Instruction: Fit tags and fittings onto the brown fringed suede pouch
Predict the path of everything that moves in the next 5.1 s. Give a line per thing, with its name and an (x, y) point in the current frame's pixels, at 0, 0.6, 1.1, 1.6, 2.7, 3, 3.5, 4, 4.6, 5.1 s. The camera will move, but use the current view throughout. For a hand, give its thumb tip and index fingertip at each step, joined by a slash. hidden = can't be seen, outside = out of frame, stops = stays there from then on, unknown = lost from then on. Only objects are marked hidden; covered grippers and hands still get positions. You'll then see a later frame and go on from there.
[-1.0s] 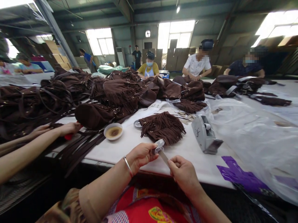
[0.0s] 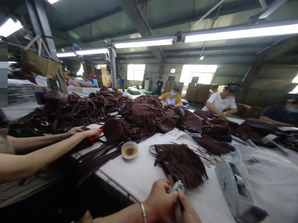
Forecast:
fitting wrapped in white paper: (177, 188) (174, 185) (172, 191) (171, 188) (174, 193) (172, 192) (172, 193) (180, 192) (185, 191) (184, 190)
small tan cardboard strip: (177, 204) (173, 189) (172, 184) hidden hidden hidden hidden hidden hidden hidden
left hand: (178, 195)/(173, 198) (177, 189)/(171, 190) (175, 196)/(172, 198) (176, 194)/(174, 197) (175, 200)/(175, 202) (174, 200)/(175, 199) (176, 200)/(171, 204) (181, 196)/(177, 202) (185, 193)/(183, 195) (183, 193)/(182, 195)

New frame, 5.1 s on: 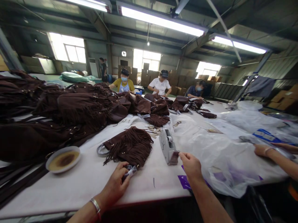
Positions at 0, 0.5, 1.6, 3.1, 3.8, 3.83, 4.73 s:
fitting wrapped in white paper: (131, 172) (121, 175) (117, 177) (114, 179) hidden hidden hidden
left hand: (129, 174)/(129, 177) (127, 178)/(129, 177) (125, 181)/(130, 173) (131, 181)/(132, 188) (111, 168)/(109, 167) (111, 169)/(109, 169) (121, 162)/(123, 164)
right hand: (179, 154)/(178, 155) (171, 166)/(171, 167) (126, 174)/(133, 183) (131, 177)/(130, 182) (130, 155)/(133, 148) (128, 155)/(132, 149) (137, 167)/(132, 165)

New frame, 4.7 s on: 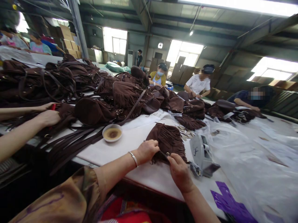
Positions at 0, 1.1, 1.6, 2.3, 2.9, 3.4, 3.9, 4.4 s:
left hand: (156, 151)/(157, 153) (166, 155)/(168, 161) (169, 147)/(170, 149) (165, 146)/(165, 149) (168, 157)/(165, 157) (151, 155)/(153, 152) (148, 154)/(149, 154) (164, 167)/(163, 161)
right hand: (172, 161)/(167, 158) (181, 165)/(180, 161) (187, 160)/(185, 158) (164, 159)/(165, 156) (167, 159)/(168, 163) (168, 159)/(165, 161) (171, 164)/(166, 164) (185, 168)/(180, 163)

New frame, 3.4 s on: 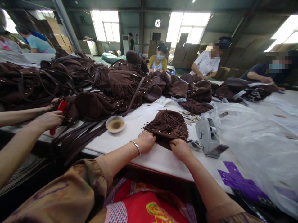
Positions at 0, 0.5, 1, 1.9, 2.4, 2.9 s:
left hand: (154, 141)/(156, 139) (151, 140)/(152, 141) (168, 152)/(167, 146) (169, 152)/(171, 144) stops
right hand: (172, 144)/(169, 146) (174, 148)/(170, 148) (189, 151)/(184, 146) (185, 146)/(185, 146) (183, 148)/(183, 149) (182, 143)/(182, 144)

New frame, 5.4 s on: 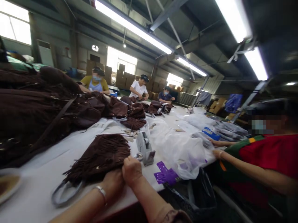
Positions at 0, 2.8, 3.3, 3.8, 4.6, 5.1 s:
brown fringed suede pouch: (102, 158) (107, 160) (106, 160) (106, 159) (108, 161) (108, 161)
right hand: (129, 164)/(127, 165) (103, 184)/(107, 194) (116, 177)/(115, 178) (110, 181)/(99, 174) (117, 179)/(115, 174) (105, 179)/(108, 187)

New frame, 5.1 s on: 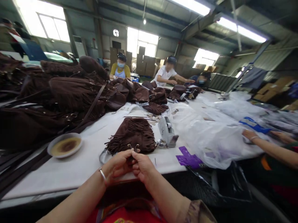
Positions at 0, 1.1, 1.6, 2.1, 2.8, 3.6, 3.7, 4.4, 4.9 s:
white tissue paper square: hidden hidden hidden hidden (163, 169) (138, 172) (137, 174) (134, 163) (133, 162)
left hand: (136, 151)/(138, 154) (137, 152)/(140, 154) (139, 152)/(138, 155) (140, 152)/(138, 155) (137, 146)/(139, 155) (139, 159)/(136, 159) (136, 157)/(133, 160) (132, 163)/(133, 159) (125, 155)/(123, 161)
right hand: (132, 150)/(135, 156) (132, 166)/(132, 167) (209, 168)/(211, 172) (217, 163)/(215, 168) (170, 160)/(170, 160) (140, 162)/(141, 165) (137, 165)/(138, 164) (135, 153)/(133, 154) (131, 155)/(133, 154)

